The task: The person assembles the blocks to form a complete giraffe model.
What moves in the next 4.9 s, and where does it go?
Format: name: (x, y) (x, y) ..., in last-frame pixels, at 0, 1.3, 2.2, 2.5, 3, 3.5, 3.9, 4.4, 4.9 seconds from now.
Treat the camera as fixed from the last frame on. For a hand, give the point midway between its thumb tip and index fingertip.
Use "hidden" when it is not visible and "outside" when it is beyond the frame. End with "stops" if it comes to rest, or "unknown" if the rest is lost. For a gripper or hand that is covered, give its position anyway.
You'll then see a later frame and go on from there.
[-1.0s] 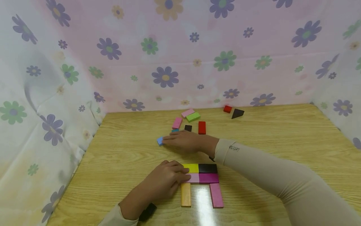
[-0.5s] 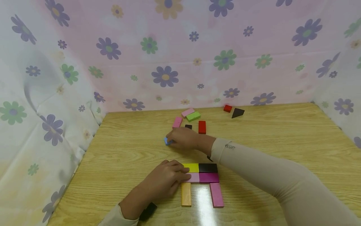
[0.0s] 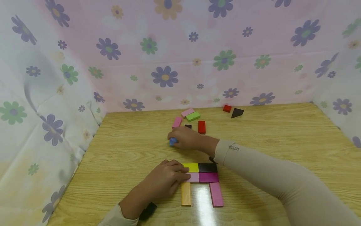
light blue square block: (173, 142) (202, 188) (188, 216) (185, 213) stops
right hand: (173, 143) (206, 194) (196, 223) (194, 220) (194, 219) (205, 168) (200, 142) (183, 135) (178, 135)

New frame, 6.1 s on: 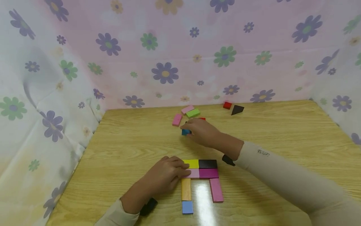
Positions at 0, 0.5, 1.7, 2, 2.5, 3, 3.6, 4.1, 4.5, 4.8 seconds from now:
teal square block: (186, 132) (204, 158) (221, 213) (219, 210) (219, 209) (218, 208) (219, 207) (221, 209) stops
right hand: (187, 133) (207, 160) outside outside outside (221, 224) (220, 217) (220, 193) (218, 143) (212, 129)

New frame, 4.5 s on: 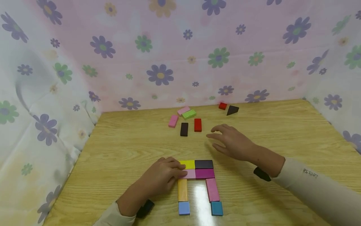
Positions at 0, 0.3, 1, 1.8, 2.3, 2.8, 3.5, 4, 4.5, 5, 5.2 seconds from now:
red rectangular block: (198, 125) (198, 125) (197, 126) (206, 135) (217, 149) (219, 163) stops
right hand: (214, 143) (208, 130) (199, 126) (207, 138) (219, 153) (219, 165) (219, 165) (215, 149) (201, 135) (187, 132) (185, 132)

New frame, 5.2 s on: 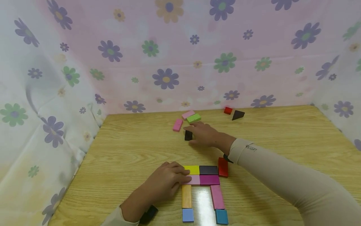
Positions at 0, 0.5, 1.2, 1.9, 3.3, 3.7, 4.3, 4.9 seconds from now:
black rectangular block: (188, 135) (189, 137) (211, 135) (225, 148) stops
right hand: (190, 136) (191, 138) (214, 137) (227, 150) (226, 147) (213, 132) (201, 123) (196, 121)

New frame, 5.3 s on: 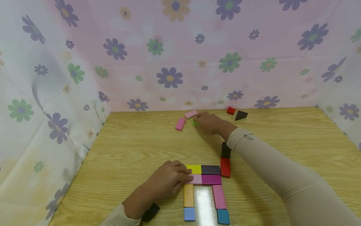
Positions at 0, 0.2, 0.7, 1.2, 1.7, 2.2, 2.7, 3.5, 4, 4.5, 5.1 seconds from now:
lime green rectangular block: (195, 122) (199, 125) (213, 124) (226, 134) stops
light pink rectangular block: (191, 114) (191, 114) (191, 114) (191, 114) (191, 114) (191, 114) (191, 114) (188, 115) (187, 116) (189, 117) (195, 120)
right hand: (199, 123) (203, 125) (217, 123) (227, 131) (229, 133) (227, 129) (213, 116) (191, 119) (192, 119) (191, 119) (197, 122)

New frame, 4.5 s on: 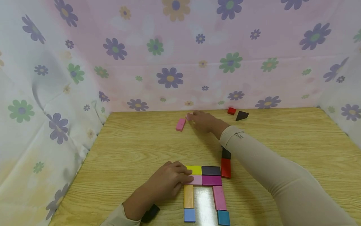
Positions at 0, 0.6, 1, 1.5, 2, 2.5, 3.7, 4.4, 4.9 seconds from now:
light pink rectangular block: (189, 117) (195, 121) (202, 119) (217, 116) (224, 119) (227, 121) stops
right hand: (191, 119) (198, 122) (202, 118) (219, 116) (226, 119) (232, 123) (233, 112) stops

